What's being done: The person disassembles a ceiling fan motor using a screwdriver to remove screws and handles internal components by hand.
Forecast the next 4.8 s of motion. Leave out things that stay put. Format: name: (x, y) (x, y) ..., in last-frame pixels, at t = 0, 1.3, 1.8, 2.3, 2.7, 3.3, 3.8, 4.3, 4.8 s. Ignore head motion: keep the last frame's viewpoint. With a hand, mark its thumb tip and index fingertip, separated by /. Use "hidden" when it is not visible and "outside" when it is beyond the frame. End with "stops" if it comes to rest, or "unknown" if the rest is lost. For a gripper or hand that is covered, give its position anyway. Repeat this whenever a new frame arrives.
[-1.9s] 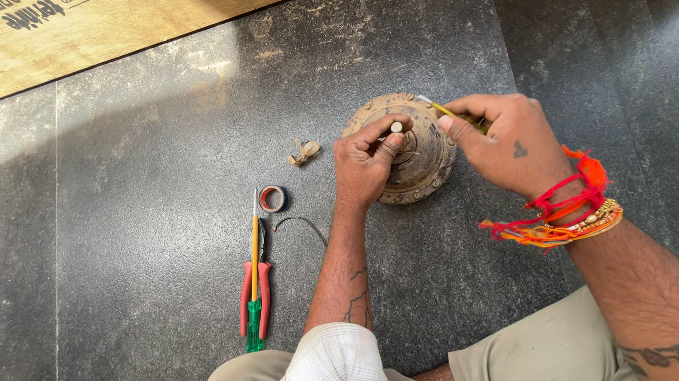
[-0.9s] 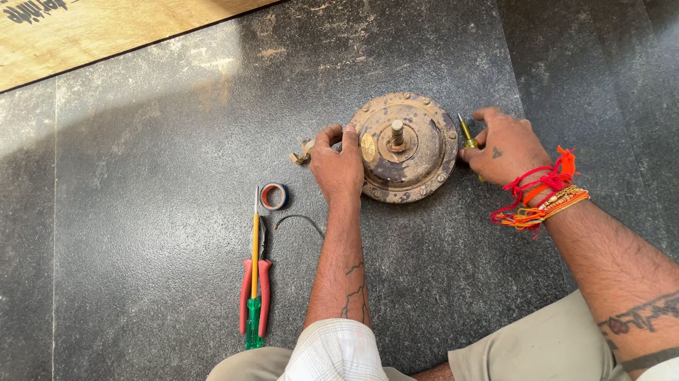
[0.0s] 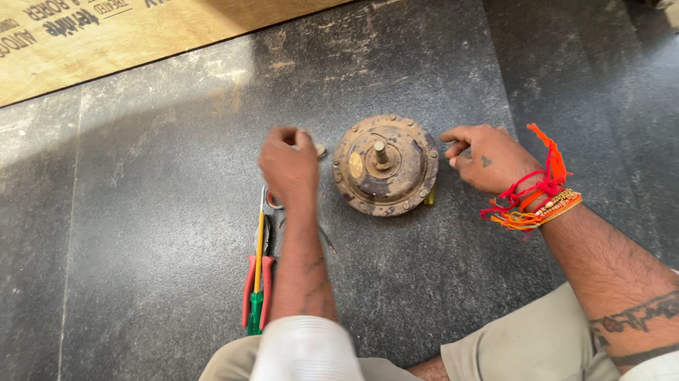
long screwdriver with green handle and yellow shaft: (259, 265) (281, 168) (339, 144) (388, 138) (389, 139) (381, 148) (379, 169) (409, 134) (429, 152)
left hand: (301, 133)/(296, 133) (268, 155)/(267, 152) (328, 132)/(340, 124) (343, 151)/(359, 137) (340, 160)/(357, 142) (333, 166)/(353, 151) (354, 170)/(366, 160) (386, 163)/(387, 162) (442, 176)/(447, 159)
right hand: (460, 163)/(447, 139) (427, 189)/(421, 156) (395, 173)/(375, 160) (461, 131)/(470, 104) (456, 152)/(457, 123) (452, 156)/(454, 126) (434, 176)/(431, 184) (462, 120)/(452, 110) (447, 152)/(463, 54)

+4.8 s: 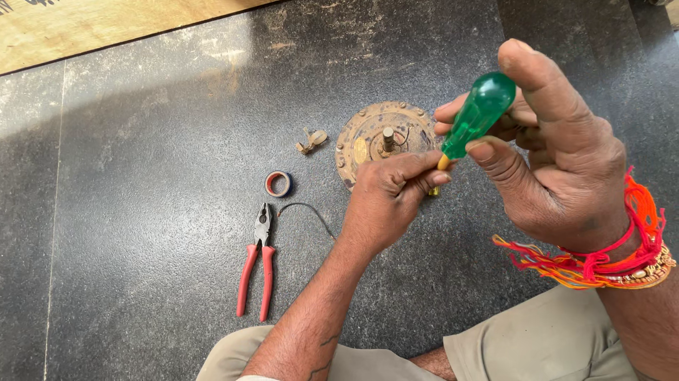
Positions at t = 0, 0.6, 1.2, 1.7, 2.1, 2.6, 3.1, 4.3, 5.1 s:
long screwdriver with green handle and yellow shaft: (449, 157) (449, 155) (451, 158) (445, 152) (438, 165) (445, 151) (452, 144) (444, 143) (444, 150)
left hand: (451, 179)/(455, 162) (448, 173)/(451, 152) (450, 179)/(452, 158) (448, 173)/(448, 154) (443, 188)/(442, 167) (443, 179)/(441, 158) (446, 180)/(437, 164) (450, 174)/(443, 145) (452, 175)/(447, 155)
right hand: (470, 157)/(500, 53) (475, 151)/(497, 64) (486, 148)/(500, 58) (437, 169)/(440, 120) (441, 168)/(435, 135) (433, 170)/(431, 149) (440, 161)/(437, 140) (439, 153)/(439, 133) (440, 161)/(438, 130)

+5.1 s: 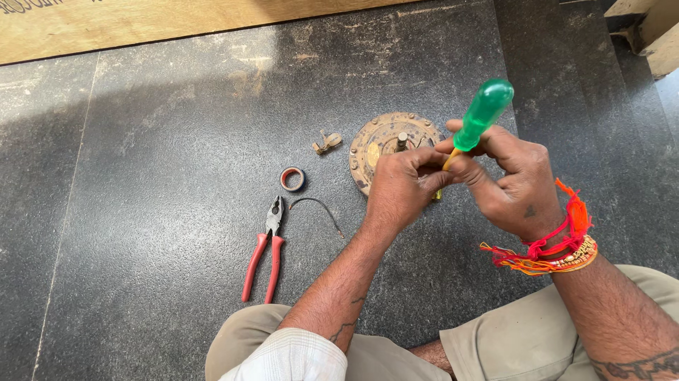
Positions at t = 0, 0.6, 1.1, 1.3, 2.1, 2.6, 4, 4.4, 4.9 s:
long screwdriver with green handle and yellow shaft: (456, 152) (466, 150) (497, 128) (494, 130) (496, 125) (490, 129) (500, 123) (489, 133) (446, 154)
left hand: (459, 178)/(456, 160) (435, 205)/(435, 189) (416, 212)/(406, 208) (396, 221)/(397, 220) (418, 196)/(422, 192) (420, 199)/(421, 195) (411, 218)/(411, 225) (383, 242)/(381, 227) (423, 189)/(428, 175)
right hand: (455, 157)/(455, 132) (456, 158)/(459, 141) (479, 139)/(486, 118) (479, 138)/(486, 116) (480, 132)/(488, 112) (474, 136)/(484, 119) (482, 129)/(494, 114) (475, 137)/(484, 118) (437, 163)/(439, 147)

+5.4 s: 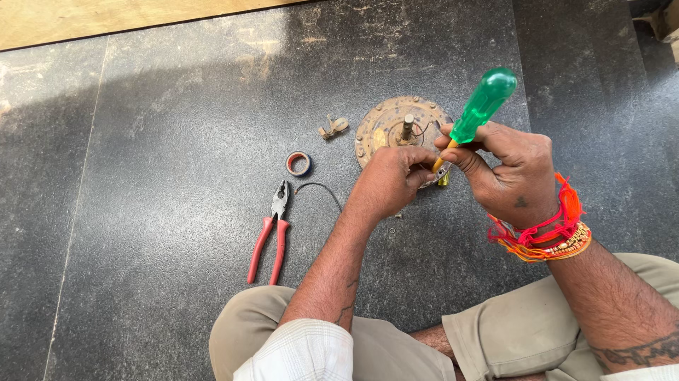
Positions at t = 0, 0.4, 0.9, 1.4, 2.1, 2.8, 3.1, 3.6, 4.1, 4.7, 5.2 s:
long screwdriver with green handle and yellow shaft: (454, 144) (458, 143) (455, 146) (451, 148) (457, 148) (457, 132) (464, 148) (474, 139) (462, 143) (529, 104) (492, 129)
left hand: (435, 178)/(440, 164) (444, 175)/(447, 159) (443, 175)/(442, 165) (441, 178)/(442, 166) (454, 180)/(441, 160) (457, 171)/(454, 145) (461, 178)/(441, 162) (458, 175)/(451, 158) (421, 191)/(419, 181) (423, 204)/(414, 194) (365, 194)/(366, 192)
right hand: (445, 149)/(449, 134) (449, 151)/(451, 134) (447, 153)/(450, 139) (443, 155)/(445, 140) (436, 167)/(440, 139) (450, 140)/(451, 127) (438, 163)/(442, 142) (438, 155)/(448, 124) (439, 157)/(449, 129) (490, 118)/(507, 100) (462, 142)/(476, 119)

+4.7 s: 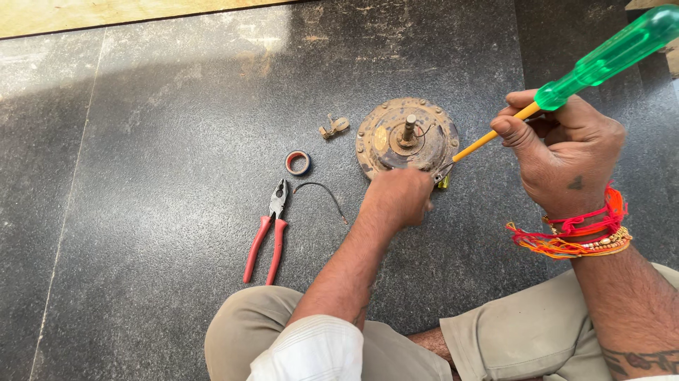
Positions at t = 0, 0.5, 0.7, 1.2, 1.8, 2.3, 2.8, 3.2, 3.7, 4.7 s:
long screwdriver with green handle and yellow shaft: (536, 108) (498, 132) (498, 132) (502, 130) (500, 122) (491, 126) (477, 136) (482, 133) (476, 136) (453, 158)
left hand: (424, 206)/(415, 196) (367, 195)/(368, 193) (351, 158)/(343, 167) (374, 189)/(367, 192) (388, 184)/(380, 188) (390, 184)/(381, 187) (391, 185)/(381, 189) (390, 184)/(380, 188) (388, 180)/(365, 179) (376, 175)/(370, 168)
right hand: (497, 121)/(514, 103) (467, 145)/(482, 122) (470, 145)/(484, 123) (470, 142)/(488, 119) (470, 131)/(487, 115) (463, 136)/(478, 118) (449, 148)/(470, 126) (455, 142)/(474, 125) (449, 149)/(468, 128) (432, 174)/(450, 154)

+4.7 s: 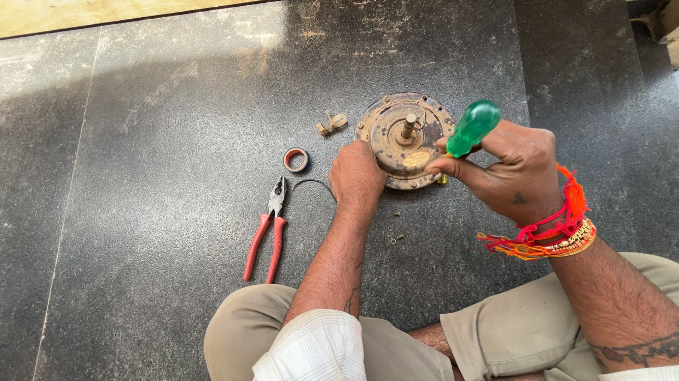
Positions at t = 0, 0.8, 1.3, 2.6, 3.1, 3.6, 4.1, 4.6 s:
long screwdriver with green handle and yellow shaft: (452, 153) (461, 133) (464, 139) (477, 128) (482, 124) (485, 124) (542, 97) (494, 122)
left hand: (374, 171)/(368, 165) (459, 166)/(460, 153) (462, 169)/(442, 152) (471, 158)/(449, 145) (467, 156)/(455, 140) (425, 177)/(423, 176) (417, 224)/(420, 214) (411, 187)/(407, 175)
right hand: (431, 170)/(448, 149) (451, 147)/(455, 131) (446, 158)/(456, 135) (452, 143)/(466, 117) (453, 137)/(462, 114) (456, 136)/(467, 115) (499, 103)/(512, 89) (461, 134)/(475, 120)

